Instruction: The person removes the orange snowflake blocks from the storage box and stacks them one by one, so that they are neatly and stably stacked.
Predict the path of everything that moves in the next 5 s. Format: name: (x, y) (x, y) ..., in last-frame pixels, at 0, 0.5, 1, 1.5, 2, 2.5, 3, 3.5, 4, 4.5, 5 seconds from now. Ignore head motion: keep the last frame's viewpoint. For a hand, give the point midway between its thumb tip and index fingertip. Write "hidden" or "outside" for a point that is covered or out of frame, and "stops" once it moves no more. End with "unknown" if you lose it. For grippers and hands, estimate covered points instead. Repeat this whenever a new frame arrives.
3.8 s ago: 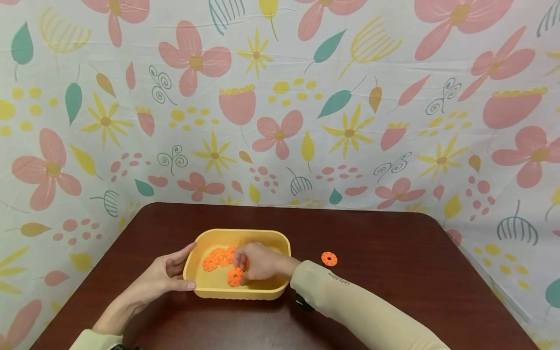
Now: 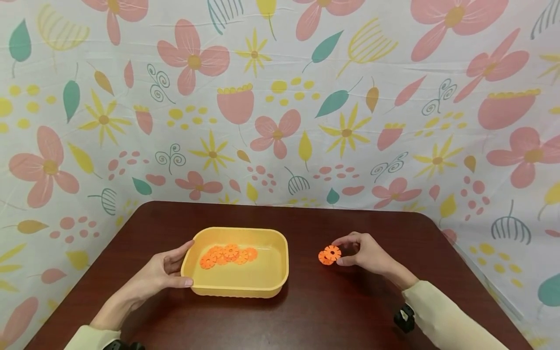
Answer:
right hand: (344, 253) (343, 255) (338, 256) (338, 258) (336, 257) (324, 249) (293, 246) (262, 256) (252, 259) stops

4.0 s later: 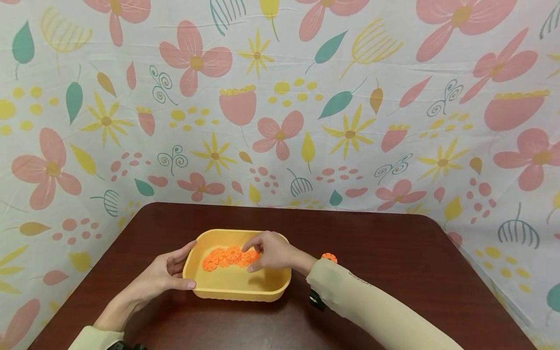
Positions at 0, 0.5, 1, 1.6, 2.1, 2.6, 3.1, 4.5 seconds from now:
orange snowflake block: (243, 261) (243, 261) (244, 260) (239, 267) (239, 269) (236, 269) (237, 268) (238, 265)
right hand: (254, 261) (252, 261) (254, 261) (250, 268) stops

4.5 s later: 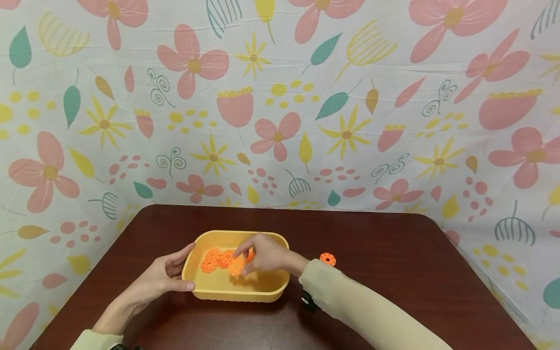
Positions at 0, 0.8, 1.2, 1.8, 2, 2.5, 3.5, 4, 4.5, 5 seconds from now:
orange snowflake block: (236, 265) (251, 255) (263, 253) (280, 251) (287, 251) (307, 250) (330, 255) (328, 257) stops
right hand: (248, 268) (262, 256) (272, 253) (292, 251) (297, 252) (317, 252) (342, 255) (340, 258) stops

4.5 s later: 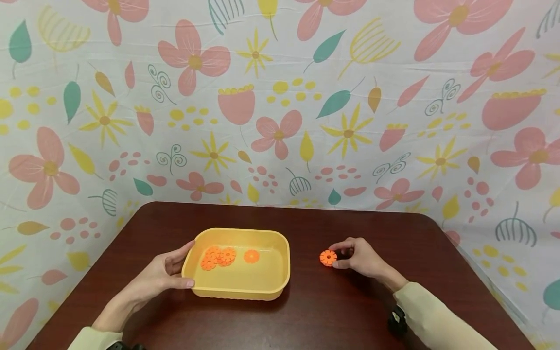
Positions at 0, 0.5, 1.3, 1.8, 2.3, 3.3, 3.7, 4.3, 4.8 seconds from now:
right hand: (340, 258) (340, 259) (330, 252) (298, 249) (269, 256) (258, 259) (258, 260) (259, 261) (255, 265)

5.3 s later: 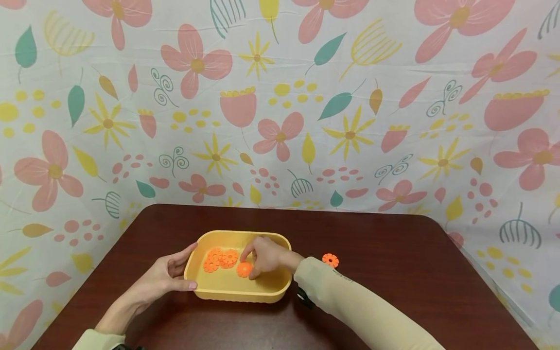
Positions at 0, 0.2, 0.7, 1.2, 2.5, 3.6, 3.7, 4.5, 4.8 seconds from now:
orange snowflake block: (245, 269) (245, 269) (244, 271) (245, 272) (251, 262) (294, 246) (297, 246) (326, 250) (332, 253)
right hand: (255, 271) (255, 271) (256, 271) (256, 274) (261, 264) (303, 248) (307, 248) (337, 251) (343, 253)

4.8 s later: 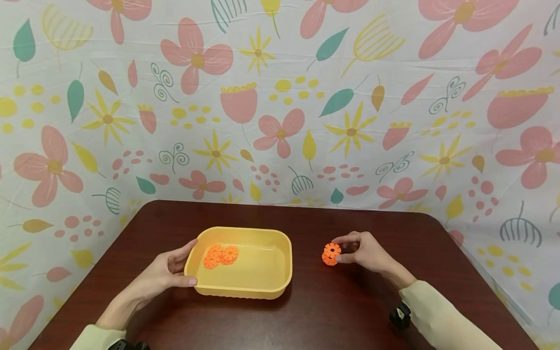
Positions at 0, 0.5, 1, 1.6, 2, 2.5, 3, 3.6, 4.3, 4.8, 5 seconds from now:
right hand: (343, 251) (344, 255) (341, 256) (341, 256) (340, 258) (340, 260) (339, 256) (322, 249) (286, 246) (262, 252) (256, 255)

